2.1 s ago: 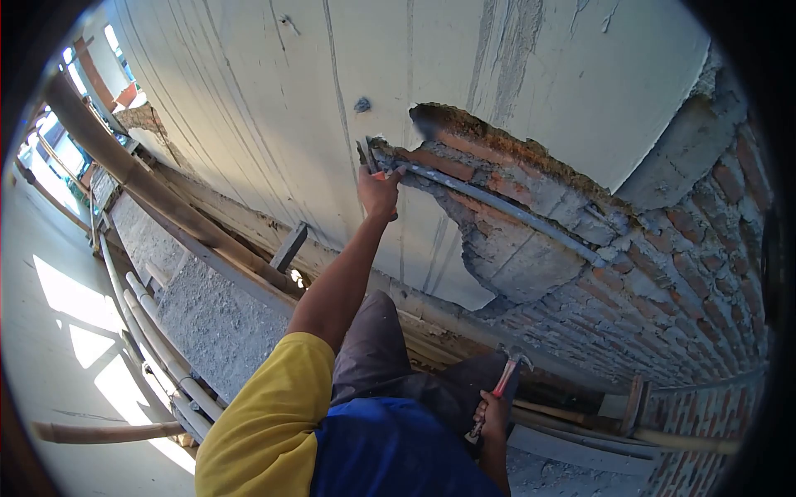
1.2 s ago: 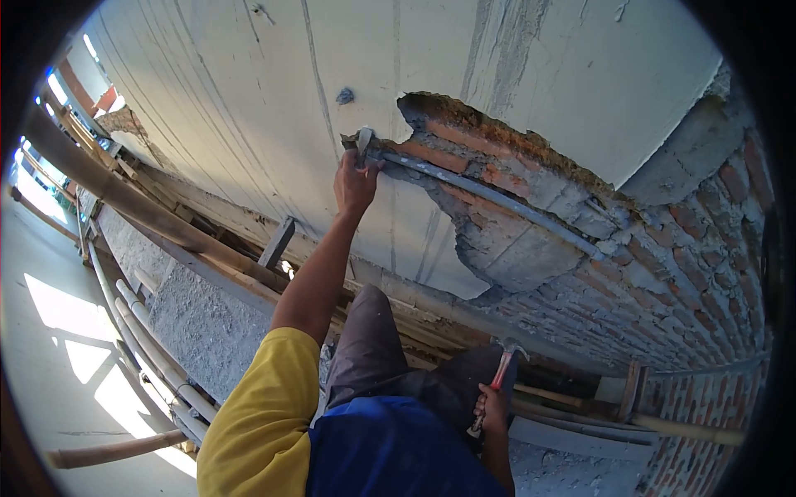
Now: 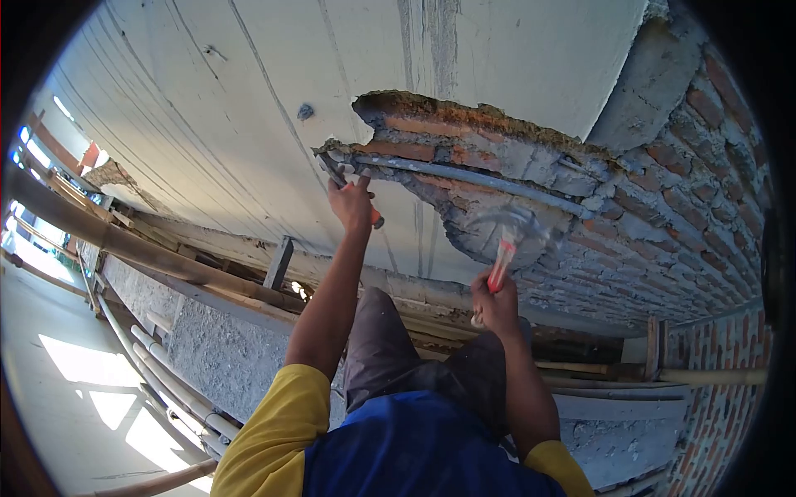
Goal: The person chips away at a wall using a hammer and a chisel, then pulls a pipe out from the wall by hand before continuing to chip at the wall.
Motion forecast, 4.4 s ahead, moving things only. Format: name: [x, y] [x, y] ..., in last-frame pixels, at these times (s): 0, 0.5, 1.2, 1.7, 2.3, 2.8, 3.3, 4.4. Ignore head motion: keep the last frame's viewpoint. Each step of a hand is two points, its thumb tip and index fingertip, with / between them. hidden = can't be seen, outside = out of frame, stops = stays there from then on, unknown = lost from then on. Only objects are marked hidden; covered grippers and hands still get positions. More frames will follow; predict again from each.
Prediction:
red-handled claw hammer: [500, 267] [474, 216] [478, 226] [481, 233] [583, 247] [605, 253] [599, 284] [614, 268]
orange-handled chisel: [352, 194] [343, 194] [422, 201] [424, 196] [444, 204] [443, 202] [437, 221] [451, 212]
gray pipe with elbow: [471, 178] [471, 178] [464, 185] [462, 185] [463, 185] [474, 188] [459, 204] [462, 197]
left hand: [369, 171]/[351, 173] [359, 169]/[343, 181] [421, 163]/[425, 179] [423, 166]/[427, 179] [440, 170]/[448, 178] [445, 174]/[449, 179] [437, 184]/[443, 193] [437, 178]/[448, 190]
right hand: [474, 281]/[476, 286] [453, 215]/[456, 232] [452, 232]/[460, 247] [463, 244]/[470, 257] [567, 236]/[575, 242] [594, 234]/[595, 233] [588, 268]/[591, 262] [594, 253]/[597, 251]

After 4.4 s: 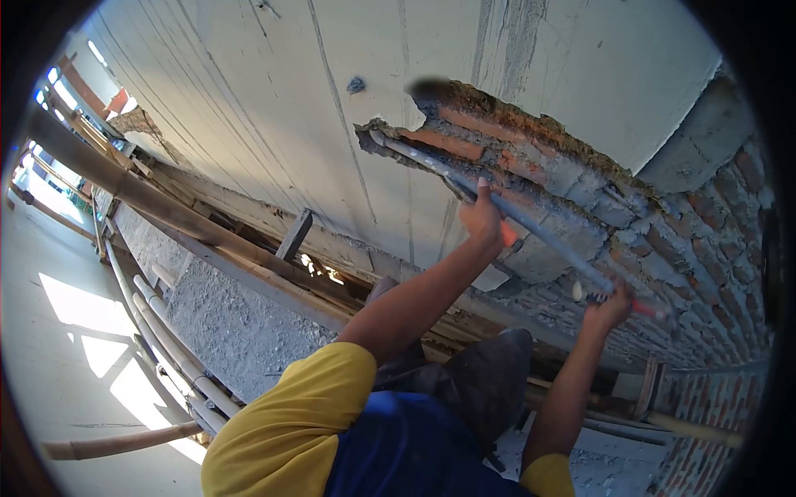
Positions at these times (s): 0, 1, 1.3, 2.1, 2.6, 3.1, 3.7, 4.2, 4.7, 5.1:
red-handled claw hammer: [634, 306] [430, 443] [446, 438] [468, 413] [287, 397] [428, 331] [479, 365] [489, 363] [496, 368] [588, 302]
orange-handled chisel: [489, 217] [369, 273] [381, 271] [371, 297] [289, 283] [284, 282] [393, 243] [429, 196] [443, 226] [441, 163]
gray pipe with elbow: [500, 204] [380, 315] [382, 311] [388, 312] [317, 276] [312, 268] stops
left hand: [482, 180]/[489, 194] [385, 245]/[389, 253] [386, 243]/[393, 245] [402, 275]/[387, 286] [326, 283]/[306, 289] [317, 288]/[297, 285] [406, 224]/[405, 217] [443, 195]/[434, 193] [445, 213]/[449, 214] [424, 149]/[440, 152]
right hand: [618, 286]/[621, 285] [382, 447]/[403, 445] [389, 444]/[408, 444] [404, 437]/[423, 425] [252, 414]/[261, 401] [400, 342]/[403, 342] [471, 367]/[471, 371] [480, 366]/[478, 369] [487, 369]/[492, 369] [564, 317]/[578, 300]

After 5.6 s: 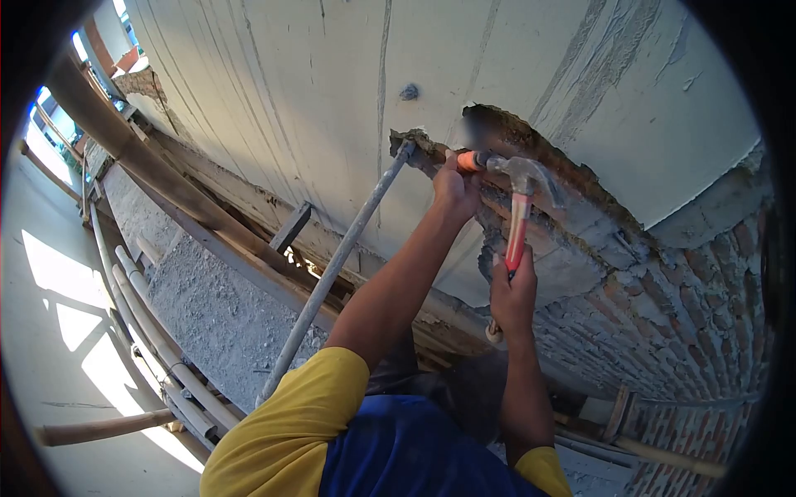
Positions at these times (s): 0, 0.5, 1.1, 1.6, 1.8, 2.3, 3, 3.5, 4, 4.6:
red-handled claw hammer: [516, 242] [517, 236] [518, 235] [658, 325] [540, 246] [511, 252] [501, 311] [518, 360] [575, 379] [478, 291]
orange-handled chisel: [464, 162] [467, 161] [476, 167] [472, 166] [472, 162] [470, 161] [442, 189] [442, 227] [451, 196] [451, 194]
left hand: [448, 151]/[468, 152] [450, 151]/[470, 153] [457, 155]/[475, 158] [454, 154]/[472, 155] [455, 154]/[472, 153] [460, 152]/[476, 152] [428, 179]/[440, 183] [437, 212]/[443, 220] [448, 177]/[452, 185] [449, 174]/[451, 183]
right hand: [512, 254]/[520, 247] [544, 251]/[551, 247] [523, 251]/[532, 246] [637, 282]/[630, 286] [526, 265]/[531, 262] [494, 268]/[503, 261] [485, 325]/[490, 327] [501, 367]/[505, 369] [543, 334]/[544, 336] [479, 303]/[483, 301]

